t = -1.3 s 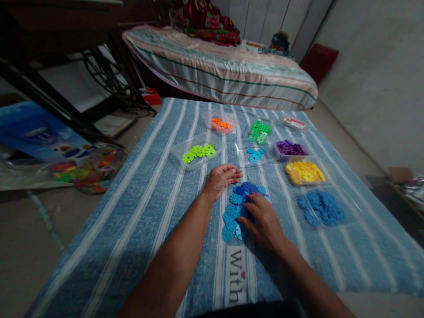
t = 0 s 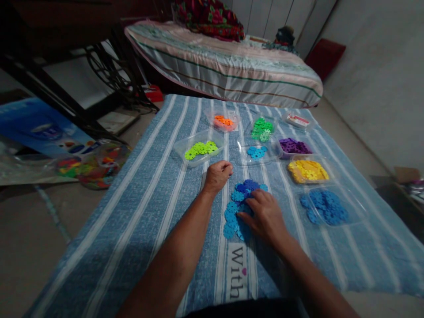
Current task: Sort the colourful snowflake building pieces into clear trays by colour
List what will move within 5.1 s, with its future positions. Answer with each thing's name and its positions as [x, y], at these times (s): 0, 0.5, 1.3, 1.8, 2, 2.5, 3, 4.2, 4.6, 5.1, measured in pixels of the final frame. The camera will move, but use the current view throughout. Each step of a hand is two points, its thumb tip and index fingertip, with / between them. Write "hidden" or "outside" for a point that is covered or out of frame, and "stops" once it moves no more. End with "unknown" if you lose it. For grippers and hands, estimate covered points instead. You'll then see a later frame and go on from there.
dark blue snowflake piece: hidden hidden hidden hidden hidden hidden hidden [241, 188] [239, 185] [237, 176]
left hand: [232, 168]/[233, 168] [232, 168]/[233, 168] [233, 167]/[232, 168] [233, 167]/[232, 168] [232, 167]/[233, 168] [232, 167]/[232, 168] [232, 167]/[232, 168] [245, 189]/[243, 179] [245, 194]/[244, 189] [236, 176]/[234, 179]
right hand: [240, 211]/[244, 207] [243, 203]/[243, 206] [236, 202]/[234, 195] [240, 196]/[237, 197] [241, 193]/[238, 196] [243, 176]/[241, 177] [232, 198]/[233, 200] [257, 185]/[256, 181] [259, 183]/[256, 182] [259, 182]/[255, 182]

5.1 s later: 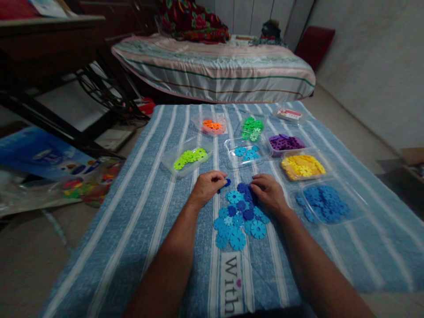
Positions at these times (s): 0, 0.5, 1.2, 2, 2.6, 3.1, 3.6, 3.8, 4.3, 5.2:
light blue snowflake piece: hidden [216, 193] [214, 192] [229, 171] [241, 153] hidden hidden hidden hidden hidden
left hand: [227, 182]/[225, 185] [219, 179]/[220, 180] [217, 196]/[213, 193] [225, 188]/[220, 197] [233, 170]/[232, 168] [237, 202]/[234, 193] [236, 205]/[239, 195] [234, 203]/[236, 197] [232, 199]/[230, 195] [234, 180]/[233, 182]

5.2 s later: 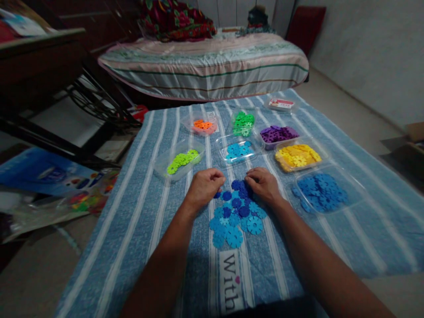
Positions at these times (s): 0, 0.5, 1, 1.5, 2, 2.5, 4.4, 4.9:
light blue snowflake piece: [219, 213] [218, 207] [218, 201] [226, 157] hidden hidden hidden hidden
left hand: [225, 180]/[225, 181] [222, 203]/[226, 194] [223, 202]/[219, 202] [226, 160]/[222, 160] [232, 196]/[232, 197] [237, 199]/[233, 197] unknown

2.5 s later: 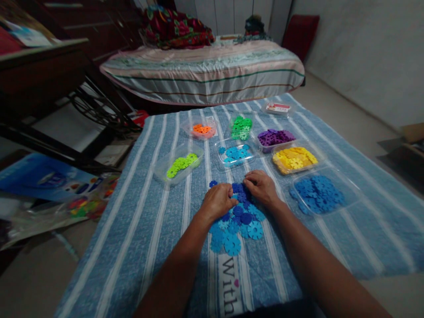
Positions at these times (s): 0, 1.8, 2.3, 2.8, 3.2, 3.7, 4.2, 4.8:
right hand: [245, 181]/[243, 184] [245, 179]/[243, 183] [245, 179]/[244, 184] [245, 180]/[243, 184] [245, 180]/[244, 185] [246, 181]/[245, 185] [255, 240]/[252, 233] [265, 222]/[262, 230]

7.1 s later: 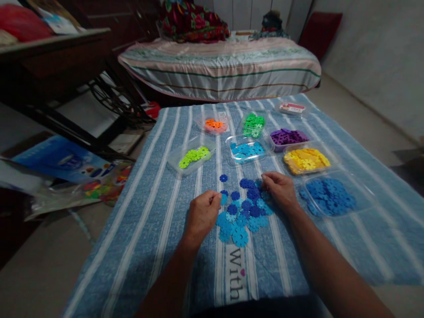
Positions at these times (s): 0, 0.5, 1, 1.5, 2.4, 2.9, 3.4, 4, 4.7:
dark blue snowflake piece: [232, 209] [232, 209] [232, 209] [232, 209] [232, 209] [232, 209] [232, 209] [233, 209] [228, 198]
light blue snowflake piece: hidden hidden hidden hidden [225, 218] [224, 216] [236, 164] hidden hidden

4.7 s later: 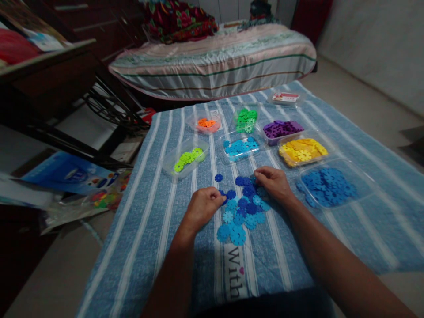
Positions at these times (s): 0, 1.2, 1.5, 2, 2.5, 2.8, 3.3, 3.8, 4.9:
left hand: [225, 198]/[221, 205] [234, 199]/[229, 204] [230, 163]/[226, 159] [229, 199]/[234, 194] [228, 198]/[232, 195] [230, 195]/[231, 195] [235, 204]/[237, 199] [233, 201]/[228, 207] [227, 223]/[227, 219]

